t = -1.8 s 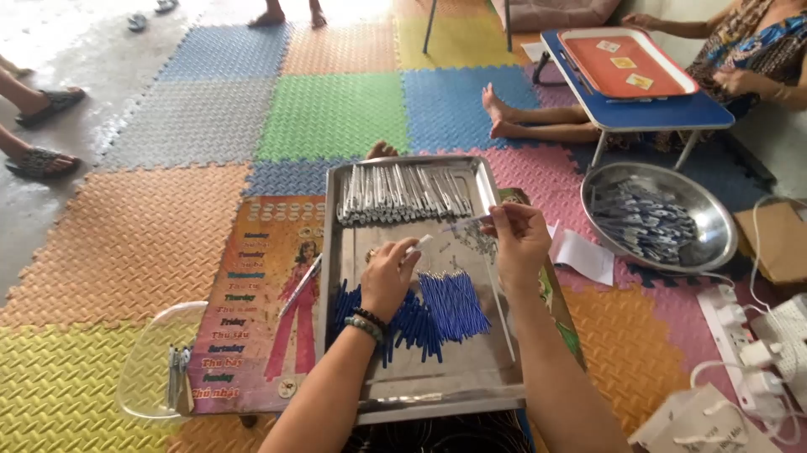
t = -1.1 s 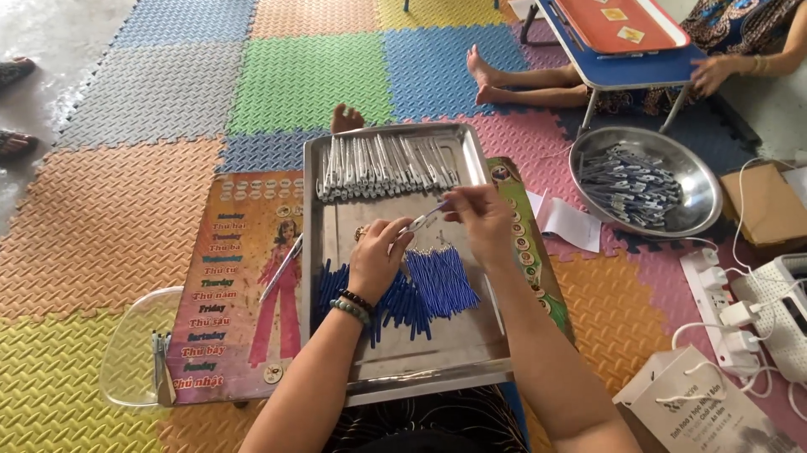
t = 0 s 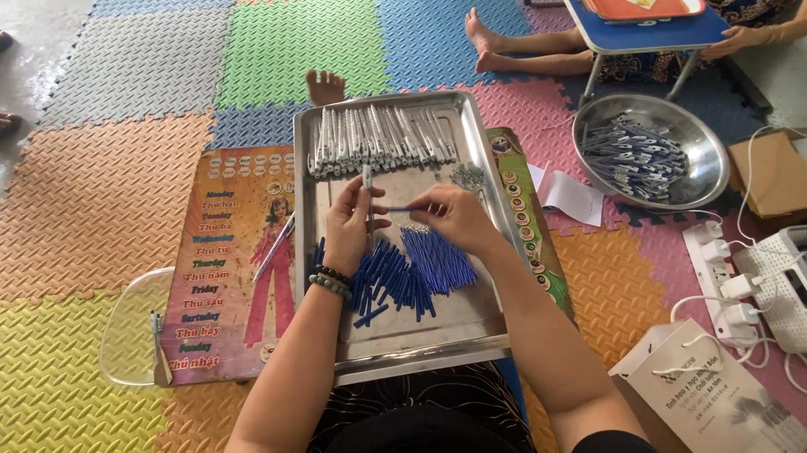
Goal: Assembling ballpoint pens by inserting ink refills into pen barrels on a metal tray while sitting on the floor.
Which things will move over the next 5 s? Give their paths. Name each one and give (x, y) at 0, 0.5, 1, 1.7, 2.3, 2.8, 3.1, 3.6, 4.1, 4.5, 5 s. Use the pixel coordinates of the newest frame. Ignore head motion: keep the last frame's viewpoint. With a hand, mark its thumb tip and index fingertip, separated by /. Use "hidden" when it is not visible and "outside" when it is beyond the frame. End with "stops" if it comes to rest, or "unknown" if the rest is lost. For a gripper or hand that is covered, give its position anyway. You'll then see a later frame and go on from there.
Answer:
clear pen barrel with grey clip: (368, 199) (392, 205) (414, 207) (412, 208) (406, 210) (401, 201) (270, 177) (272, 209) (266, 259) (277, 234) (277, 234)
blue plastic pen tube: (401, 209) (415, 210) (437, 177) (428, 189) hidden hidden hidden hidden hidden hidden hidden
left hand: (362, 189)/(366, 177) (392, 203)/(391, 186) (405, 213)/(413, 198) (403, 211)/(412, 199) (401, 207)/(411, 195) (396, 206)/(401, 194) (275, 195)/(266, 170) (268, 222)/(269, 203) (295, 213)/(288, 182) (321, 168)/(322, 137) (364, 119)/(333, 111)
right hand: (407, 219)/(411, 210) (411, 218)/(415, 209) (435, 177)/(444, 158) (438, 176)/(434, 172) (426, 190)/(422, 189) (426, 184)/(423, 176) (442, 205)/(443, 204) (441, 212)/(442, 209) (441, 204)/(437, 194) (436, 124)/(443, 114) (396, 121)/(416, 110)

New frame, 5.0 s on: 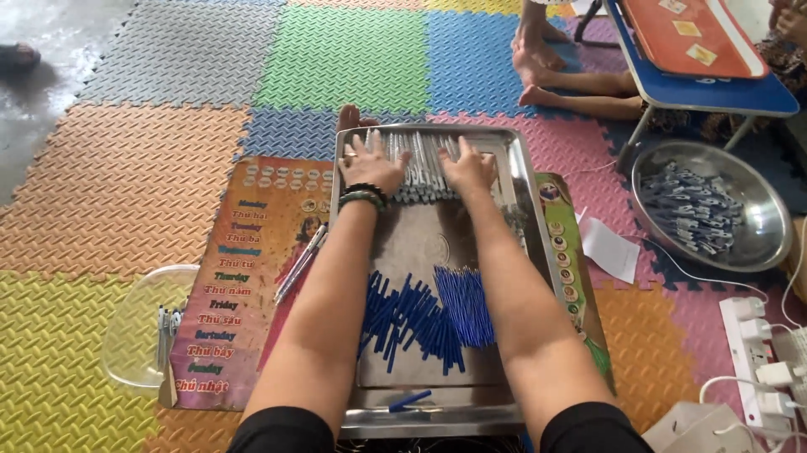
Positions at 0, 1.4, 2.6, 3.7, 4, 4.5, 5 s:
clear pen barrel with grey clip: hidden (410, 218) (455, 243) (430, 241) (424, 238) (455, 248) (451, 255)
thin blue ink refill: hidden hidden hidden (456, 258) (469, 228) (494, 223) (464, 245)
pile of clear pen barrels: (414, 167) (420, 193) (422, 209) stops
left hand: (409, 147)/(376, 132) (409, 201)/(421, 199) (452, 250)/(451, 231) (444, 249)/(438, 223) (442, 240)/(432, 217) (453, 249)/(461, 237) (448, 248)/(460, 237)
right hand: (440, 150)/(461, 139) (501, 258)/(501, 257) (465, 227)/(468, 224) (465, 269)/(464, 260) (500, 215)/(501, 214) (531, 201)/(525, 196) (469, 234)/(468, 236)

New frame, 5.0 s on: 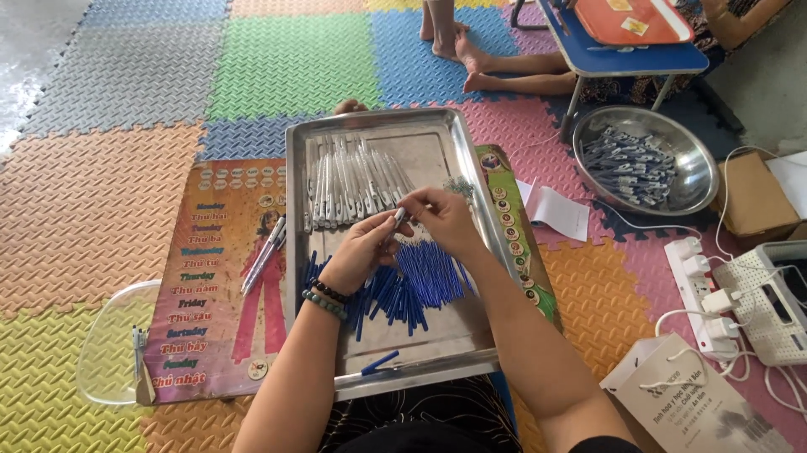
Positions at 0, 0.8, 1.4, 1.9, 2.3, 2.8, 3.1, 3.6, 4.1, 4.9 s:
clear pen barrel with grey clip: (395, 223) (352, 216) (348, 219) (394, 225) stops
blue plastic pen tube: hidden hidden (370, 268) (419, 196) (416, 198) (410, 205) (407, 206) hidden hidden hidden
left hand: (391, 217)/(403, 207) (339, 197)/(350, 180) (331, 196)/(343, 179) (390, 216)/(400, 205) (393, 217)/(403, 208) (394, 219)/(403, 211) (391, 218)/(402, 211) (390, 217)/(401, 211) (396, 220)/(400, 213) (390, 216)/(398, 210)
right hand: (405, 200)/(407, 204) (419, 238)/(419, 234) (381, 308)/(378, 299) (436, 178)/(437, 176) (431, 177)/(433, 177) (417, 191)/(419, 190) (414, 196)/(411, 195) (403, 203)/(405, 206) (405, 205)/(410, 214) (408, 204)/(406, 199)

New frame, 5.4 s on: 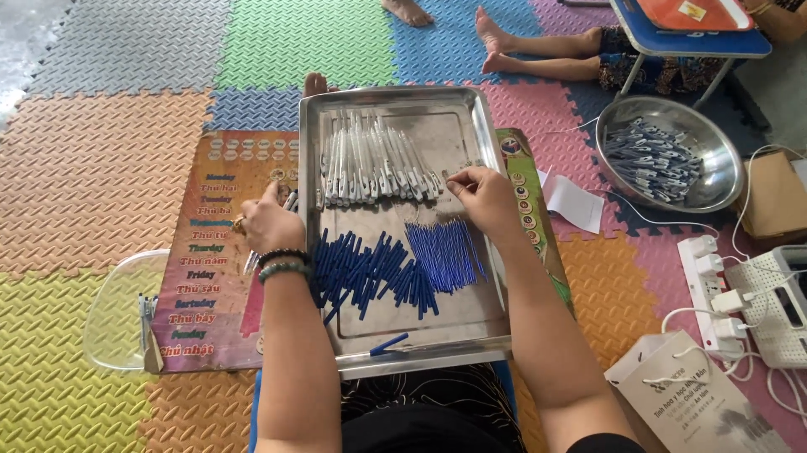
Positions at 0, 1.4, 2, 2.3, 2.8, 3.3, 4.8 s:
clear pen barrel with grey clip: hidden (422, 162) (379, 185) (405, 193) (422, 199) (402, 190) (392, 187)
pile of thin blue ink refills: (443, 253) (443, 253) (443, 253) (443, 253) (443, 253) (443, 253) (428, 233)
left hand: (278, 206)/(278, 184) (382, 172)/(384, 158) (377, 190)/(387, 179) (405, 206)/(408, 192) (418, 218)/(419, 200) (402, 199)/(404, 184) (396, 195)/(393, 179)
right hand: (448, 186)/(449, 183) (474, 153)/(470, 153) (440, 215)/(439, 213) (442, 175)/(443, 159) (435, 173)/(439, 169) (424, 225)/(424, 217) (452, 228)/(445, 210)

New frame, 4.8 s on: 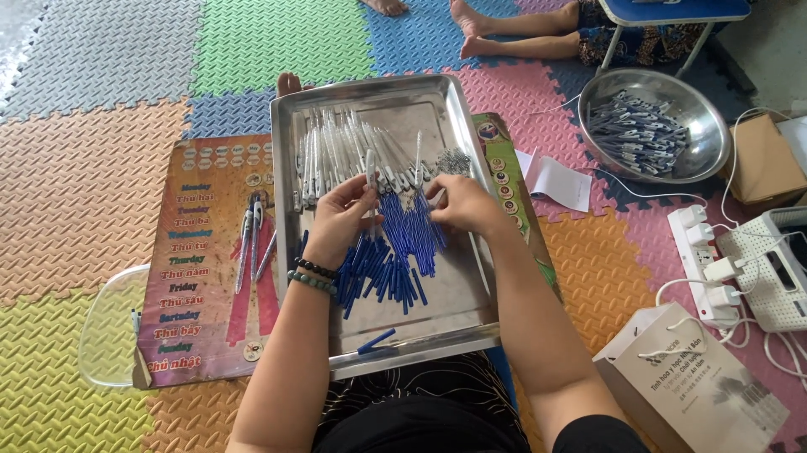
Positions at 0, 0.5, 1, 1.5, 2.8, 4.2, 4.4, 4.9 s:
clear pen barrel with grey clip: (371, 182) (387, 189) (396, 194) (352, 182) (396, 191) stops
thin blue ink refill: (429, 205) (421, 163) (427, 162) hidden hidden hidden hidden hidden
blue plastic pen tube: hidden hidden hidden hidden (421, 157) (408, 173) hidden hidden
left hand: (375, 190)/(372, 175) (385, 203)/(382, 186) (388, 213)/(390, 193) (350, 180)/(348, 161) (392, 209)/(393, 187) stops
right hand: (437, 218)/(429, 201) (434, 157)/(432, 158) (422, 168)/(416, 163) (389, 193)/(393, 180) (426, 150)/(430, 138) (413, 166)/(412, 168) (413, 167)/(413, 170) (411, 164)/(413, 174)

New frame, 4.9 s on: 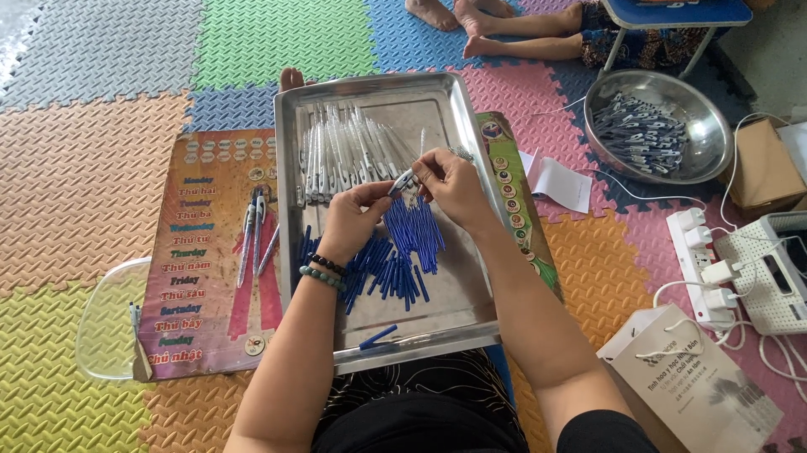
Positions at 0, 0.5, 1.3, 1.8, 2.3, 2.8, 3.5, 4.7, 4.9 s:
clear pen barrel with grey clip: (398, 185) (399, 188) (400, 187) (260, 194) (266, 247) stops
clear pen barrel with grey clip: hidden hidden hidden hidden hidden (365, 173) (406, 165) (404, 185) (403, 184)
left hand: (390, 204)/(394, 185) (390, 204)/(394, 186) (392, 204)/(397, 186) (265, 208)/(248, 178) (310, 193)/(308, 177) (371, 200)/(369, 176) (398, 180)/(398, 155) (394, 203)/(398, 186) (392, 202)/(394, 185)
right hand: (414, 161)/(416, 172) (413, 166)/(417, 178) (415, 162)/(422, 182) (442, 160)/(448, 164) (442, 175)/(443, 171) (446, 175)/(449, 172) (416, 164)/(418, 146) (417, 160)/(419, 156) (421, 156)/(424, 151)

